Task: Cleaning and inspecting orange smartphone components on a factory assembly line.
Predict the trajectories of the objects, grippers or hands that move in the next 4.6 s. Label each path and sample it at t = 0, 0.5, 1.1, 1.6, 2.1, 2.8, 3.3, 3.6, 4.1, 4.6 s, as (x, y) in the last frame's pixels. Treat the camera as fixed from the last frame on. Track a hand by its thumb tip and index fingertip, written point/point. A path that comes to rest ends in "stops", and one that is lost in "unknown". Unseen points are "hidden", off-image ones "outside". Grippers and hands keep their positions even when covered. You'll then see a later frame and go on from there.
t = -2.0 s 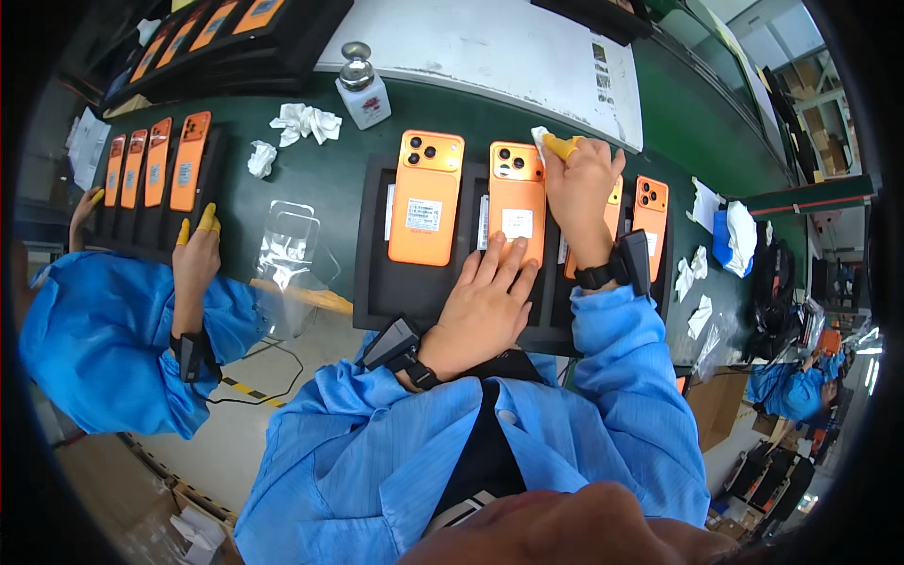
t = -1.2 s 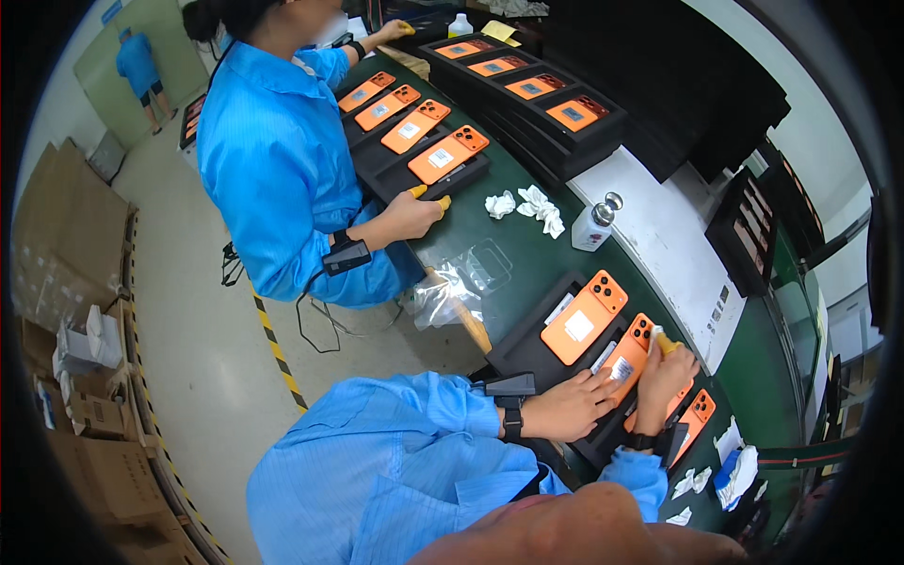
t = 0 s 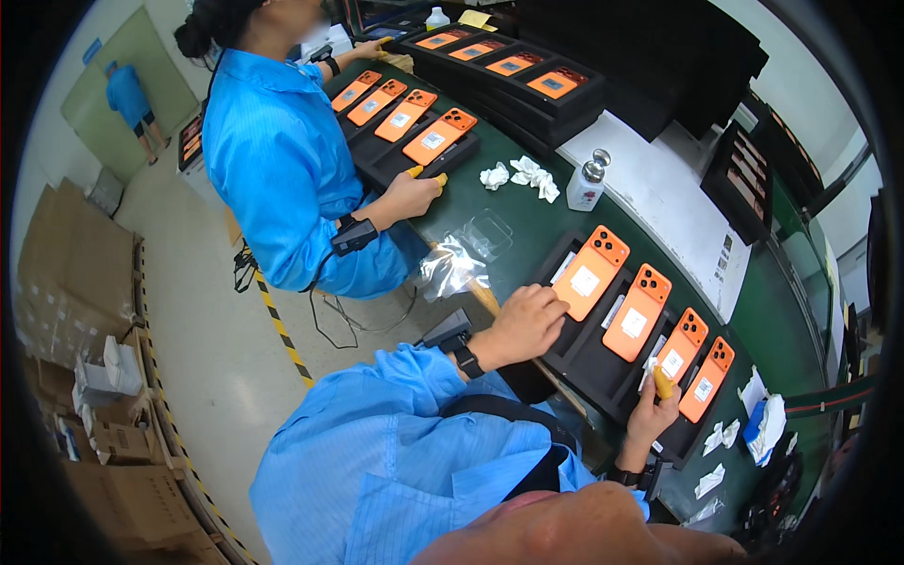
small white cleaning wipe: (650, 370) (652, 373) (613, 254) (587, 243) (606, 248) (611, 244) (614, 242) (616, 244) (615, 245) (636, 263)
left hand: (559, 322)/(567, 307) (557, 347)/(559, 338) (577, 358)/(594, 325) (581, 361)/(597, 325) (580, 360)/(596, 326) (581, 363)/(595, 329) (572, 363)/(590, 329) stops
right hand: (651, 380)/(657, 371) (652, 385)/(659, 375) (614, 262)/(615, 258) (590, 249)/(593, 247) (612, 253)/(617, 249) (595, 255)/(596, 245) (615, 254)/(617, 249) (618, 258)/(620, 254) (621, 257)/(620, 255) (640, 275)/(645, 276)

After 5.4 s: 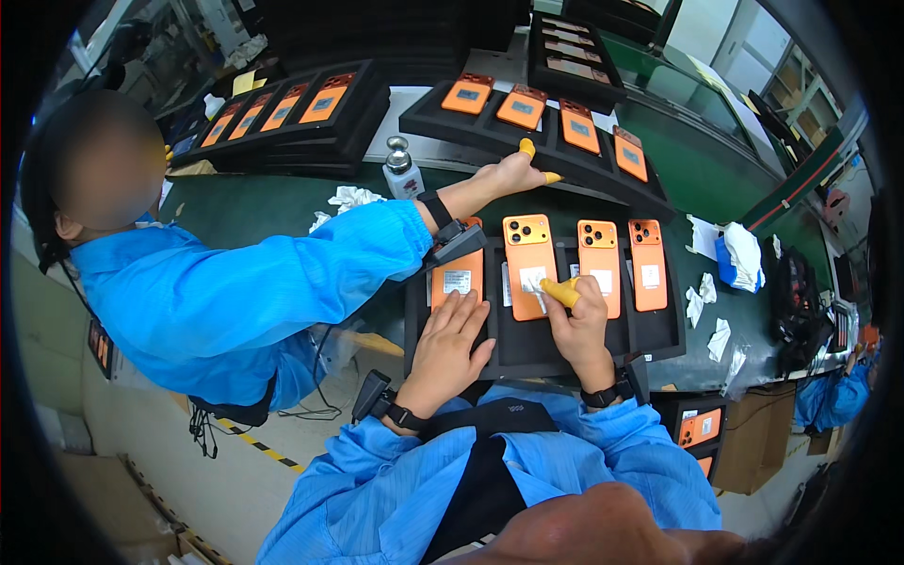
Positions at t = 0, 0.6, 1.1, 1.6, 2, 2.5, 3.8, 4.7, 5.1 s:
small white cleaning wipe: (538, 290) (538, 290) (547, 302) (552, 296) (614, 193) (514, 180) (610, 195) (479, 235) (476, 241)
black foam tray of four orange phones: (544, 134) (544, 134) (544, 134) (544, 134) (544, 134) (532, 130) (645, 149) (629, 164) (629, 164)
left hand: (489, 343)/(485, 303) (483, 344)/(479, 306) (493, 348)/(489, 305) (485, 364)/(482, 320) (489, 365)/(486, 323) (495, 363)/(488, 321) (476, 366)/(473, 326) (490, 359)/(485, 320) (496, 364)/(490, 323)
right hand: (546, 296)/(547, 284) (548, 297)/(548, 285) (554, 308)/(554, 299) (560, 303)/(562, 292) (619, 192)/(617, 188) (519, 177)/(518, 173) (619, 193)/(622, 189) (499, 234)/(491, 223) (480, 249)/(480, 242)

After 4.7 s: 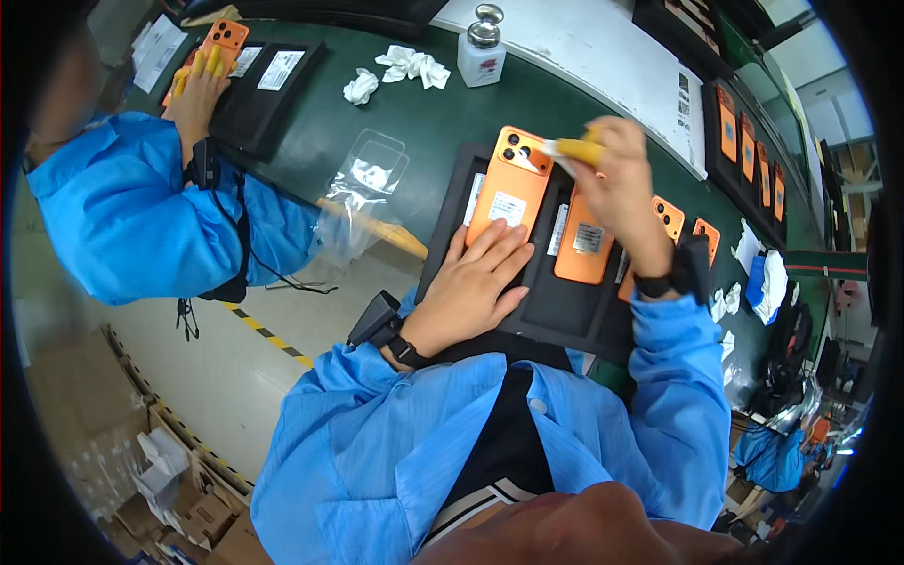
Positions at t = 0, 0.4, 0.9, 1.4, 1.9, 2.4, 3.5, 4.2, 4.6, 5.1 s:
small white cleaning wipe: (554, 151) (545, 156) (495, 159) (501, 168) (496, 159) (549, 146) (602, 181) (585, 183) (575, 178) (562, 172)
left hand: (520, 292)/(529, 247) (526, 300)/(534, 253) (527, 302)/(535, 252) (527, 305)/(535, 254) (527, 308)/(531, 258) (521, 307)/(529, 257) (559, 336)/(572, 294) (538, 304)/(549, 277) (543, 301)/(553, 275) (539, 313)/(551, 286)
right hand: (576, 159)/(572, 144) (548, 167)/(549, 158) (516, 165)/(516, 160) (520, 176)/(513, 164) (519, 180)/(509, 161) (548, 172)/(552, 162) (604, 193)/(610, 188) (589, 194)/(591, 190) (561, 175)/(560, 173) (570, 191)/(567, 178)

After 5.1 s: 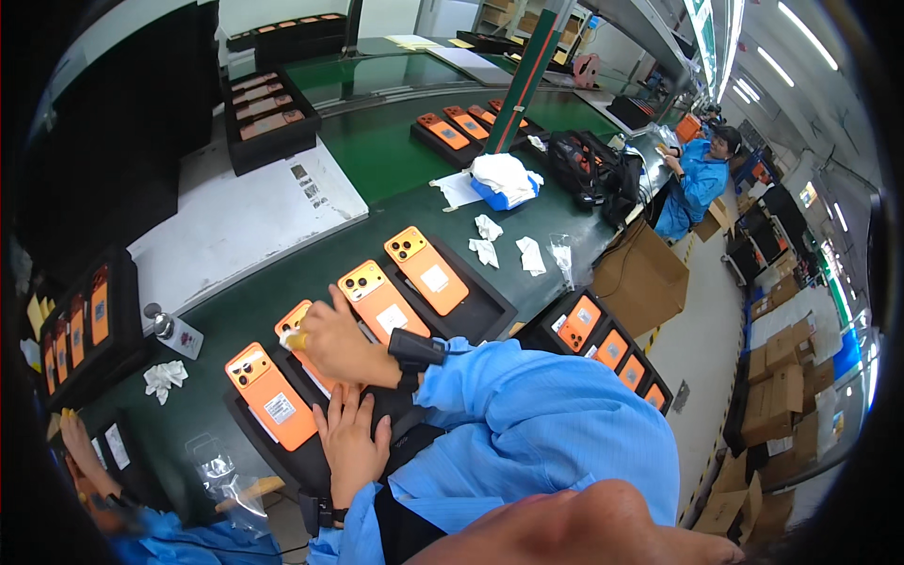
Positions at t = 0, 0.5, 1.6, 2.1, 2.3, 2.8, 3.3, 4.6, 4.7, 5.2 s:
small white cleaning wipe: (288, 339) hidden (310, 351) (317, 332) (285, 320) (319, 318) (308, 279) (383, 272) (367, 262) (369, 273)
left hand: (384, 423)/(369, 401) (390, 429)/(376, 406) (398, 424)/(381, 400) (403, 418)/(387, 394) (401, 419)/(384, 395) (398, 418)/(382, 394) (392, 416)/(377, 394) (452, 399)/(431, 357) stops
right hand: (305, 342)/(295, 337) (316, 334)/(305, 326) (324, 360)/(314, 353) (328, 331)/(327, 327) (298, 318)/(295, 310) (328, 324)/(329, 315) (318, 280)/(321, 275) (390, 272)/(400, 267) (372, 260)/(384, 254) (377, 283)/(380, 275)

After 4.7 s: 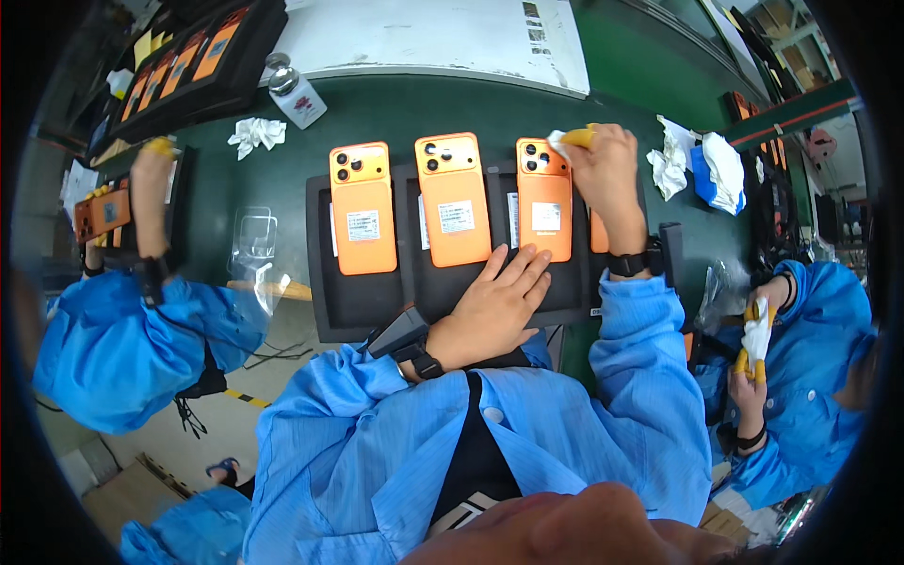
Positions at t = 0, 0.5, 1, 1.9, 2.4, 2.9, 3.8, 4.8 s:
small white cleaning wipe: (558, 141) (551, 153) (560, 123) (606, 141) (577, 151) (588, 158) (611, 139) hidden
left hand: (531, 330)/(547, 277) (530, 329)/(545, 277) (519, 325)/(538, 275) (568, 321)/(596, 273) (568, 322)/(596, 274) (571, 326)/(597, 279) (570, 325)/(598, 278) (555, 307)/(569, 259)
right hand: (565, 143)/(579, 147) (553, 168)/(560, 163) (559, 138)/(560, 133) (616, 151)/(620, 149) (591, 158)/(594, 159) (595, 172)/(600, 168) (617, 153)/(619, 152) (647, 245)/(654, 242)

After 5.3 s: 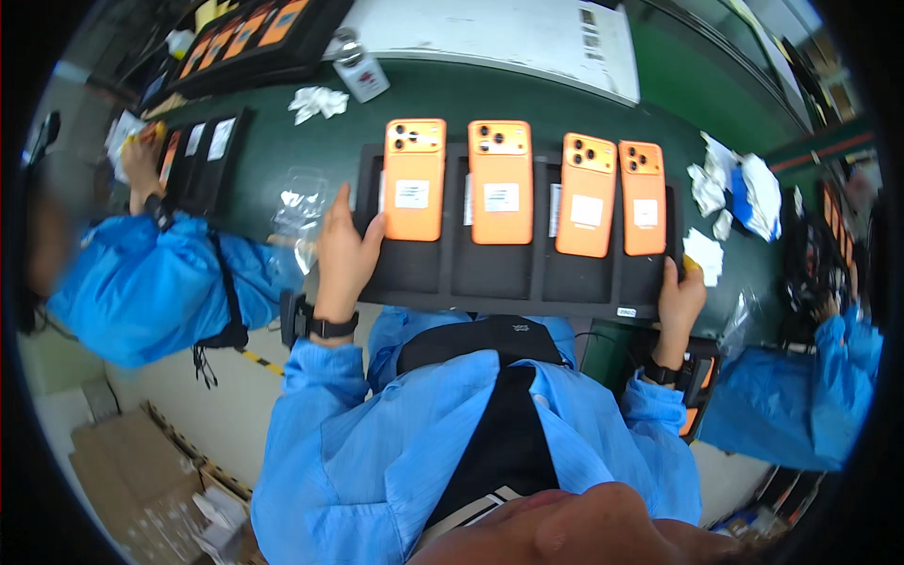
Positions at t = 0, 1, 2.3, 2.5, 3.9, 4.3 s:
black foam tray of four orange phones: (534, 230) (536, 229) (537, 211) (545, 165) (686, 77) (694, 83)
left hand: (375, 214)/(345, 184) (364, 230)/(355, 198) (331, 200)/(318, 170) (352, 169)/(333, 146) (500, 190)/(502, 171) (501, 187)/(505, 167)
right hand: (671, 258)/(681, 259) (687, 272)/(694, 264) (675, 231)/(686, 227) (680, 165)/(691, 169) (665, 106)/(685, 100) (718, 270)/(722, 277)

